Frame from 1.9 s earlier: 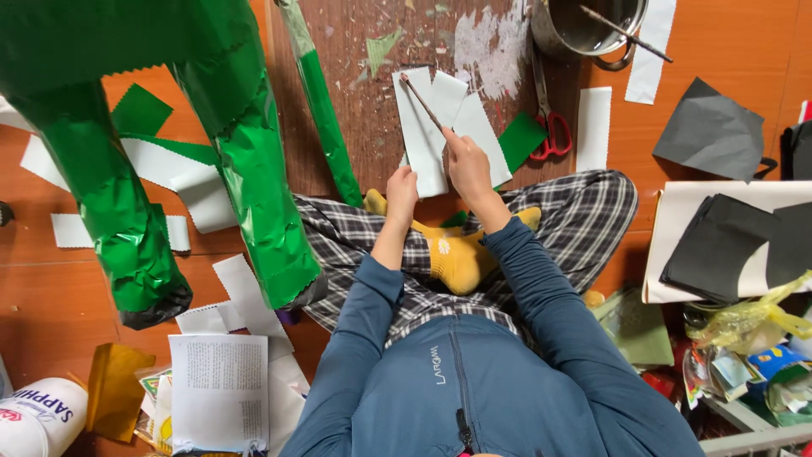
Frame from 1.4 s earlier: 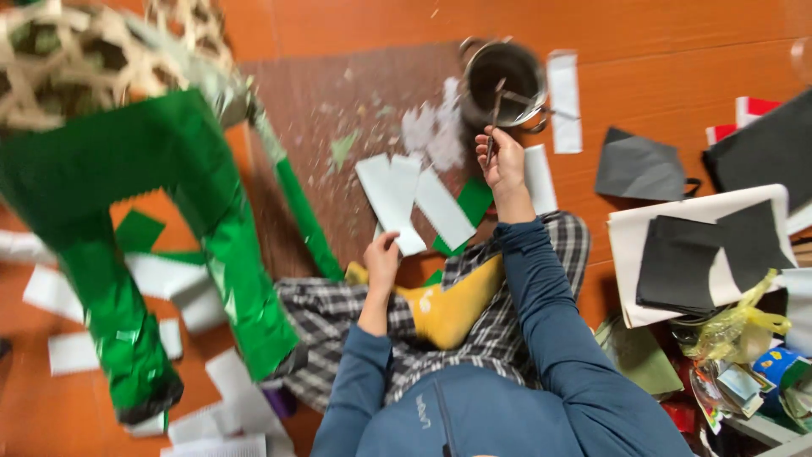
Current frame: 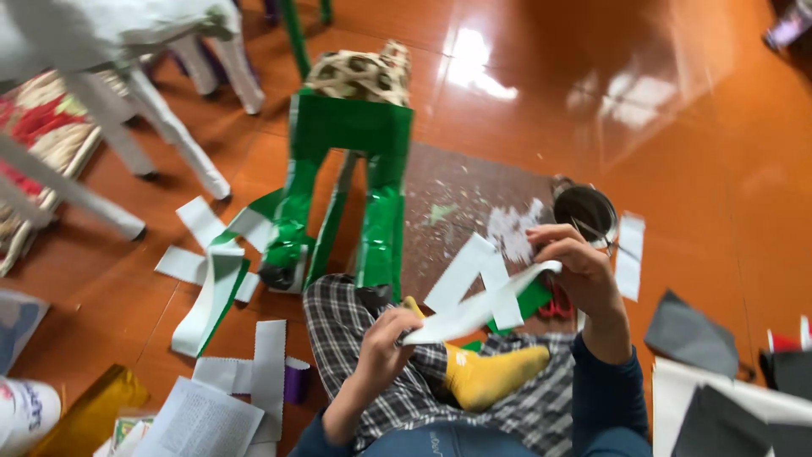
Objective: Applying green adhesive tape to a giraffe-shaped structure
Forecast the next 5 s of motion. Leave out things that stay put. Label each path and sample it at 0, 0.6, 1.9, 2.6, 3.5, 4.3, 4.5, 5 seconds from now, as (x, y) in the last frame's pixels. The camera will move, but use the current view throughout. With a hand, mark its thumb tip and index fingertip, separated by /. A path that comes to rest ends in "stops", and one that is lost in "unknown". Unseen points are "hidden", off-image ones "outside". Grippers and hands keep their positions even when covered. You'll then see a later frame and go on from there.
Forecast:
green strip with white backing: (480, 307) (366, 92) (365, 98) (353, 104) (358, 99) (354, 103) (354, 109) (364, 108)
left hand: (424, 338)/(422, 326) (283, 94)/(250, 42) (292, 99)/(308, 70) (293, 107)/(308, 90) (295, 98)/(304, 81) (291, 107)/(306, 126) (284, 138)/(290, 145) (420, 285)/(426, 265)
right hand: (536, 276)/(540, 266) (446, 109)/(451, 116) (429, 114)/(426, 96) (413, 121)/(409, 99) (423, 107)/(420, 78) (413, 128)/(409, 100) (428, 151)/(419, 130) (476, 290)/(479, 294)

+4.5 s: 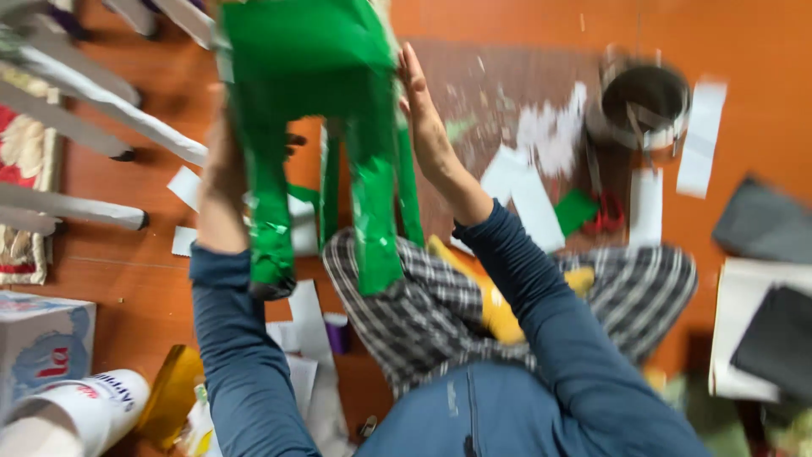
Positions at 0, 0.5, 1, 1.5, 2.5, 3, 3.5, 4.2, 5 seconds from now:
wooden glue stick: (636, 128) (639, 126) (643, 123) (618, 119) (488, 182) (493, 241) (491, 154) (502, 152) (657, 139)
green strip with white backing: (495, 187) (495, 187) (492, 194) (483, 184) (472, 183) (475, 188) (473, 190) (477, 186) (481, 190)
left hand: (236, 93)/(248, 97) (442, 235)/(445, 210) (489, 223)/(473, 201) (484, 205)/(474, 201) (471, 211)/(467, 209) (464, 215)/(463, 220) (464, 216)/(464, 218) (474, 218)/(465, 218) (477, 238)/(479, 231)
right hand: (421, 86)/(404, 47) (506, 220)/(510, 223) (632, 141)/(643, 125) (607, 158)/(612, 142) (506, 230)/(495, 204) (515, 286)/(503, 270) (500, 192)/(494, 174) (506, 190)/(500, 169) (636, 164)/(609, 157)

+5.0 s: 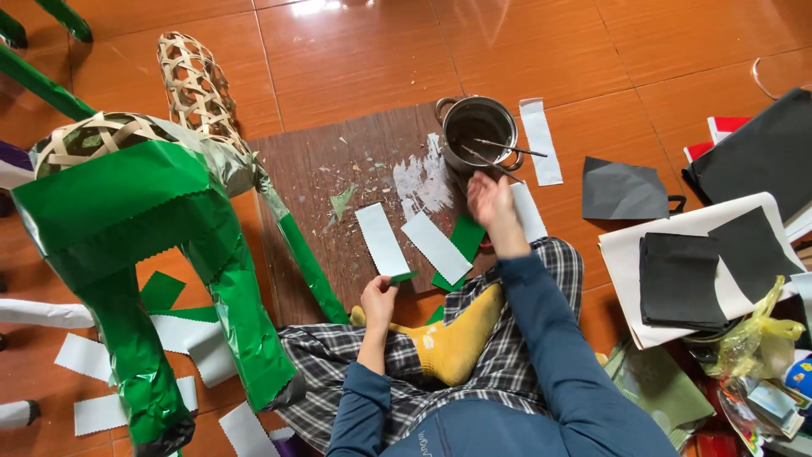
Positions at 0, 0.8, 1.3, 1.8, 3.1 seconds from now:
green strip with white backing: (383, 242) (381, 259) (392, 284) (403, 290) (99, 122)
left hand: (398, 287)/(397, 280) (388, 273)/(383, 272) (391, 291)/(388, 293) (403, 312)/(394, 313) (16, 195)/(9, 143)
right hand: (500, 175)/(477, 176) (459, 339)/(468, 334) (469, 316)/(478, 315) (403, 302)/(401, 266) (199, 92)/(183, 60)

